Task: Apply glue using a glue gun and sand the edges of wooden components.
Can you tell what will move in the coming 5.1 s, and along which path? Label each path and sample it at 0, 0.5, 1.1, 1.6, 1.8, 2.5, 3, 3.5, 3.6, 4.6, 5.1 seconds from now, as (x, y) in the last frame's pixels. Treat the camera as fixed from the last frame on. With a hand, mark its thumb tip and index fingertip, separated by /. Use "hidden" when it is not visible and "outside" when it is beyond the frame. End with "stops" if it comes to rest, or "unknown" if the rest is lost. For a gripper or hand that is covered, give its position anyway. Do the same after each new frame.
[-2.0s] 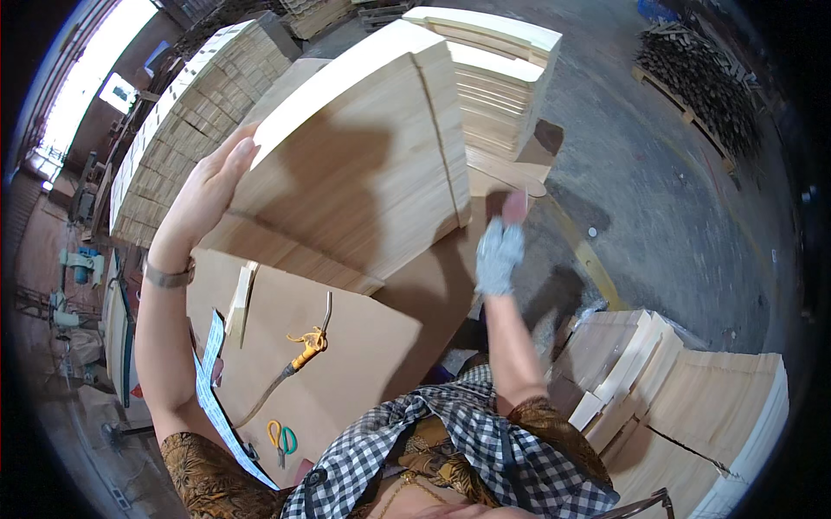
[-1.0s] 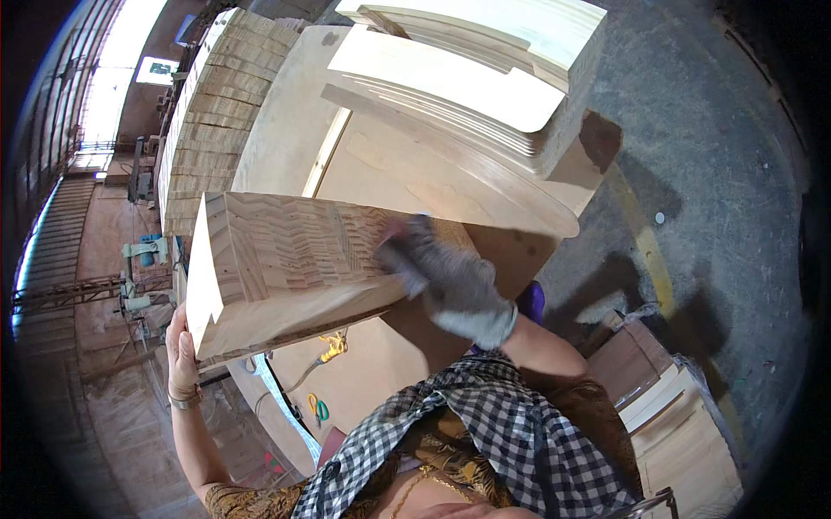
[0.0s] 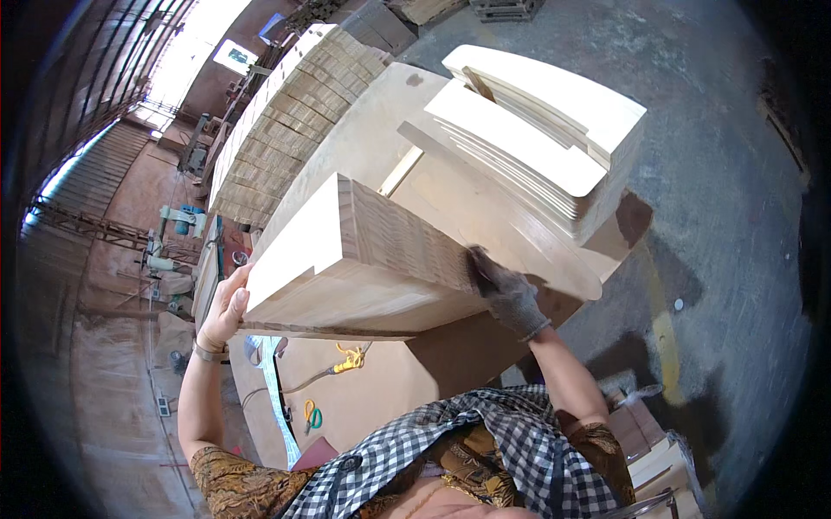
folded maroon sandpaper with blue-printed backing: (478, 266) (465, 263) (442, 230) (386, 192) (413, 183) (506, 153) (559, 270) (345, 134) (352, 151) (435, 291) (450, 322)
left hand: (244, 291)/(261, 265) (250, 288)/(267, 263) (278, 316)/(274, 246) (282, 314)/(275, 252) (287, 310)/(281, 248) (267, 272)/(291, 236) (284, 284)/(288, 231) (296, 291)/(289, 246) (296, 291)/(290, 247) (288, 284)/(296, 247) (269, 269)/(274, 217)
right hand: (481, 285)/(473, 248) (487, 291)/(465, 247) (468, 265)/(439, 220) (437, 234)/(415, 213) (495, 285)/(492, 250) (506, 225)/(511, 222) (551, 289)/(554, 284) (449, 167)/(409, 117) (448, 171)/(395, 122) (470, 286)/(455, 255) (459, 336)/(455, 325)

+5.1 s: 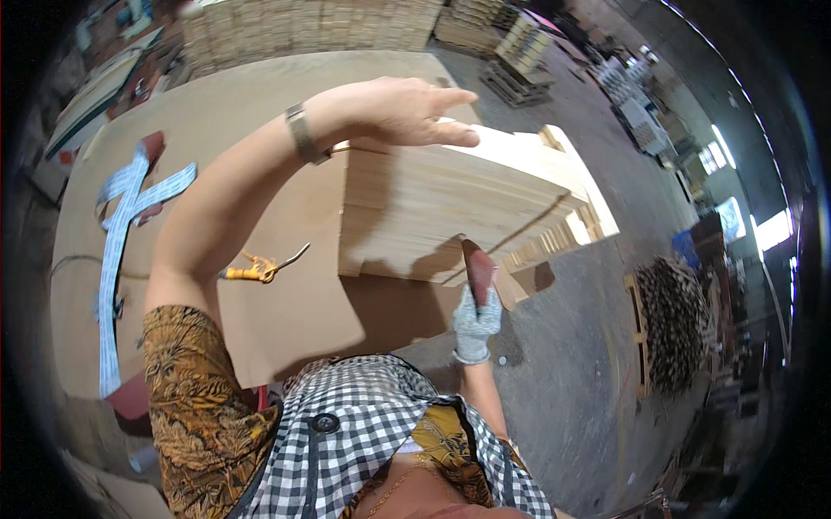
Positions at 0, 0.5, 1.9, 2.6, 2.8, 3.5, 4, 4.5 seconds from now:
folded maroon sandpaper with blue-printed backing: (479, 272) (434, 282) (395, 180) (365, 230) (331, 250) (288, 282) stops
bundle of curved wooden slats: (487, 158) (487, 158) (487, 158) (487, 158) (487, 158) (487, 158) (451, 173) (437, 174)
left hand: (470, 140)/(458, 101) (422, 311)/(422, 257) (398, 254)/(393, 185) (359, 282)/(369, 236) (321, 293)/(328, 250) (303, 157)/(335, 123) (294, 161)/(313, 125) (282, 163)/(305, 135)
right hand: (469, 287)/(478, 277) (422, 309)/(428, 281) (510, 138)/(508, 117) (512, 136)/(511, 119) (490, 141)/(494, 119) (577, 152)/(592, 135) (513, 234)/(544, 221) (526, 228)/(522, 203)

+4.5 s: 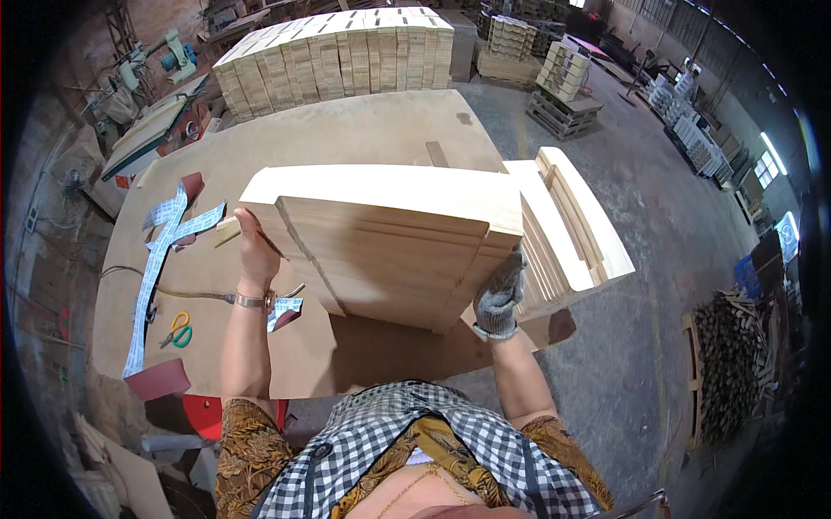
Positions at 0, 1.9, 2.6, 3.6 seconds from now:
bundle of curved wooden slats: (383, 214) (295, 356) (298, 369) (294, 369)
left hand: (234, 212)/(265, 186) (195, 364)/(214, 340) (237, 343)/(255, 346) (260, 375)/(242, 350)
right hand: (516, 269)/(512, 239) (387, 381)/(424, 332) (362, 344)/(358, 345) (359, 385)/(369, 376)

